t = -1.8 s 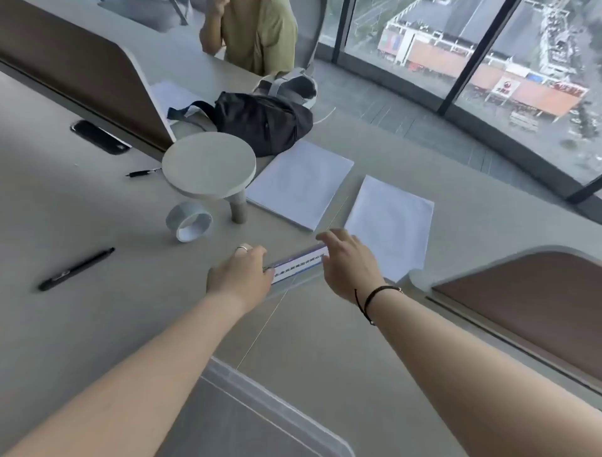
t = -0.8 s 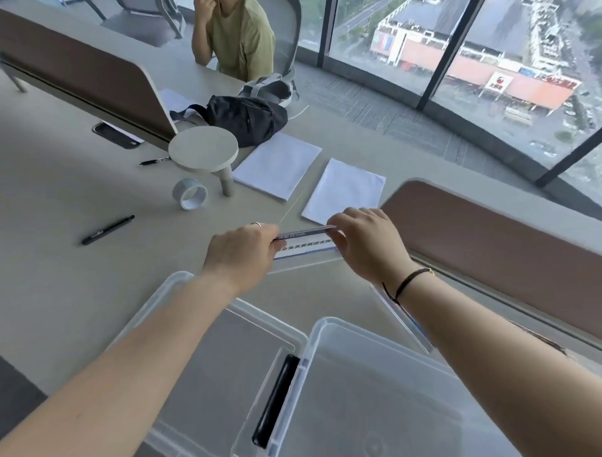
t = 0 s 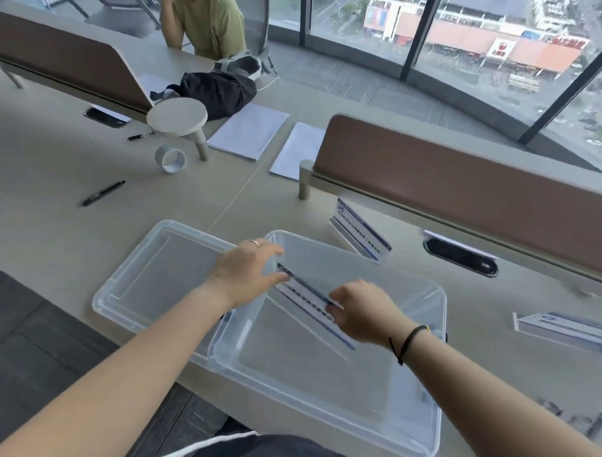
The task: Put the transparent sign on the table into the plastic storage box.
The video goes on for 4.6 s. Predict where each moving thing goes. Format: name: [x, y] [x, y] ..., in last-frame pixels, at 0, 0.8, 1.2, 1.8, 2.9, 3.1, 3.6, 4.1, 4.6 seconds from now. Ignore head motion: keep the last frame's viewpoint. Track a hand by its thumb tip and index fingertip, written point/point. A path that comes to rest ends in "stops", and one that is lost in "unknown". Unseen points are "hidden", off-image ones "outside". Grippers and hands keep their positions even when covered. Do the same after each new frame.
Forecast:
transparent sign with blue and white card: [310, 306] [277, 307] [266, 305] [266, 298] [273, 290] stops
transparent sign with blue and white card: [360, 232] [360, 232] [360, 232] [360, 232] [355, 233] [355, 223] [351, 236] [334, 337] [326, 340]
left hand: [289, 274]/[281, 252] [259, 261]/[263, 254] [259, 259]/[262, 250] [270, 255]/[259, 236] [326, 205]/[334, 210] [327, 194]/[333, 198] [306, 211]/[313, 206] [300, 306]/[306, 307] [288, 302]/[298, 278]
right hand: [330, 304]/[348, 310] [265, 316]/[280, 304] [251, 307]/[275, 295] [258, 302]/[271, 302] [386, 239]/[389, 250] [387, 230]/[387, 238] [399, 240]/[398, 239] [372, 343]/[370, 344] [364, 356]/[363, 361]

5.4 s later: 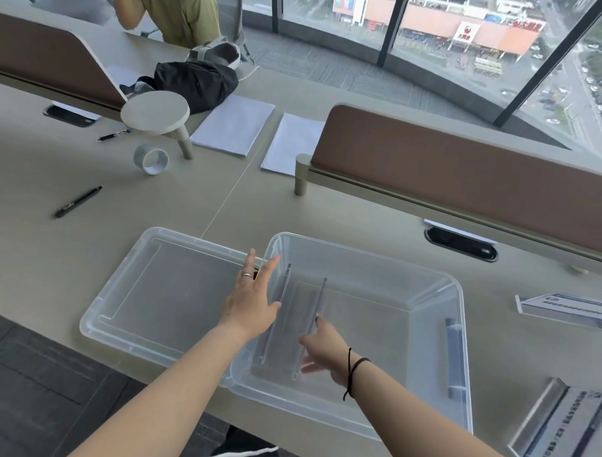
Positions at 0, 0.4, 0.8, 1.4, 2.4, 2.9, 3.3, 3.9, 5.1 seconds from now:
transparent sign with blue and white card: [311, 325] [297, 320] [297, 318] [296, 318] [307, 301] stops
transparent sign with blue and white card: [562, 422] [562, 422] [562, 422] [562, 422] [546, 414] [533, 420] [546, 419] [520, 343] [344, 336]
left hand: [277, 302]/[277, 257] [262, 293]/[276, 256] [262, 292]/[276, 255] [265, 291]/[275, 253] outside [579, 396]/[582, 403] [563, 384]/[563, 394] [530, 301]/[535, 301] [290, 293]/[289, 260]
right hand: [303, 338]/[316, 312] [289, 332]/[301, 307] [287, 329]/[300, 306] [286, 327]/[302, 304] [595, 429]/outside outside outside outside [347, 361]/[346, 359]

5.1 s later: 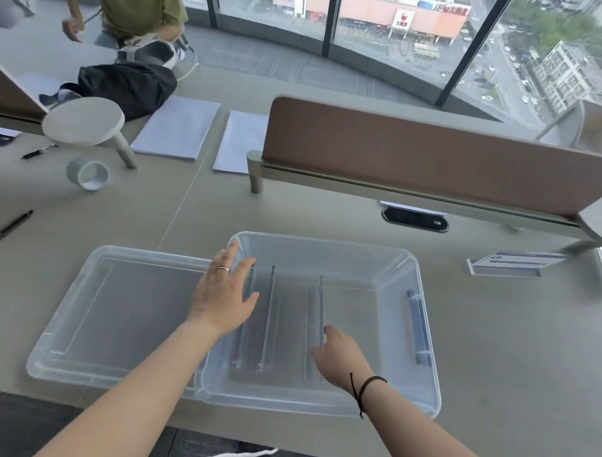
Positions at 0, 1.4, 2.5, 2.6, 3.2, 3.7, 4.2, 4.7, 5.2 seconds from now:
transparent sign with blue and white card: [317, 325] [287, 314] [299, 309] stops
transparent sign with blue and white card: outside outside outside outside outside outside outside outside [495, 305]
left hand: [256, 292]/[251, 259] [251, 283]/[249, 258] [454, 291]/[453, 281] [512, 309]/[509, 299] outside outside outside outside [487, 275]/[489, 282]
right hand: [321, 348]/[321, 347] [283, 335]/[294, 306] [491, 338]/[484, 332] [546, 353]/[539, 345] outside outside outside outside [585, 315]/outside

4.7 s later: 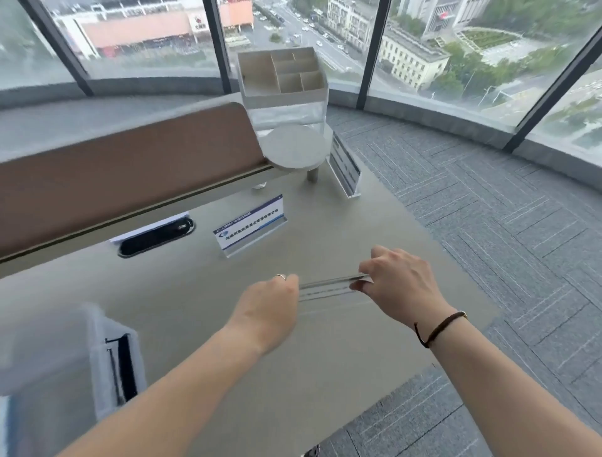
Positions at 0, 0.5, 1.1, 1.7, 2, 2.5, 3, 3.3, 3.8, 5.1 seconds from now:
transparent sign with blue and white card: [329, 290] [46, 351] outside [8, 428] [17, 431] outside outside outside outside outside
left hand: [278, 294]/[288, 298] outside/[4, 346] outside outside outside outside outside outside outside [194, 231]/[196, 227]
right hand: [347, 277]/[364, 278] [84, 327]/[138, 315] outside [43, 434]/[49, 452] [40, 445]/[48, 441] outside/[19, 432] outside/[18, 432] outside/[21, 431] outside/[18, 432] [248, 217]/[246, 211]

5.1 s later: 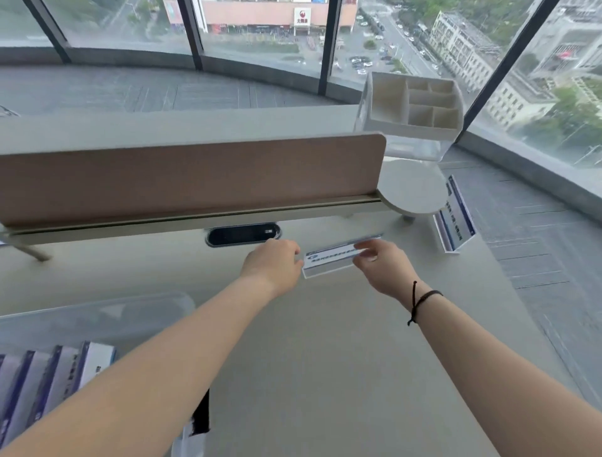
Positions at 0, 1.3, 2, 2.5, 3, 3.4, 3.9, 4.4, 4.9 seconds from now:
transparent sign with blue and white card: [334, 257] [336, 295] [244, 314] [67, 373] [75, 398] [112, 396] [120, 396] [112, 401] [102, 405]
left hand: [299, 258]/[299, 252] [296, 278]/[302, 282] [182, 295]/[180, 307] outside/[18, 336] [7, 359]/[26, 317] outside/[57, 368] outside/[58, 369] outside/[64, 367] outside/[64, 367]
right hand: [356, 259]/[353, 250] [361, 288]/[365, 295] [285, 310]/[296, 321] [89, 358]/[119, 367] [95, 401]/[114, 420] [137, 409]/[123, 432] [114, 426]/[137, 390] [95, 434]/[129, 394] [92, 432]/[124, 393]

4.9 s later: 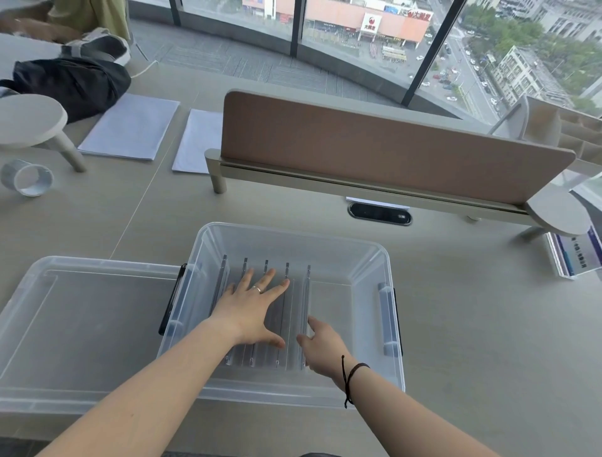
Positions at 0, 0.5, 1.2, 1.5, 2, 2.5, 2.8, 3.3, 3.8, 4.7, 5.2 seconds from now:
transparent sign with blue and white card: [305, 315] [304, 315] [312, 287] stops
transparent sign with blue and white card: [576, 251] [576, 251] [576, 251] [576, 251] [576, 251] [576, 242] [577, 260] [554, 275] [553, 275] [510, 308] [484, 298]
left hand: [286, 344]/[287, 277] [287, 345]/[288, 276] [365, 275]/[361, 263] [469, 258]/[460, 259] [567, 261]/[561, 262] [585, 252]/[577, 256] [577, 262]/[569, 257] [566, 271]/[563, 275] [561, 266]/[557, 276] [519, 290]/[520, 295] [487, 279]/[485, 284]
right hand: [298, 333]/[307, 313] [299, 333]/[309, 313] [388, 299]/[382, 303] [514, 294]/[506, 296] outside outside [589, 269]/[588, 278] [598, 260]/outside [593, 258]/[601, 259] [550, 307]/[553, 310] [537, 300]/[557, 310]

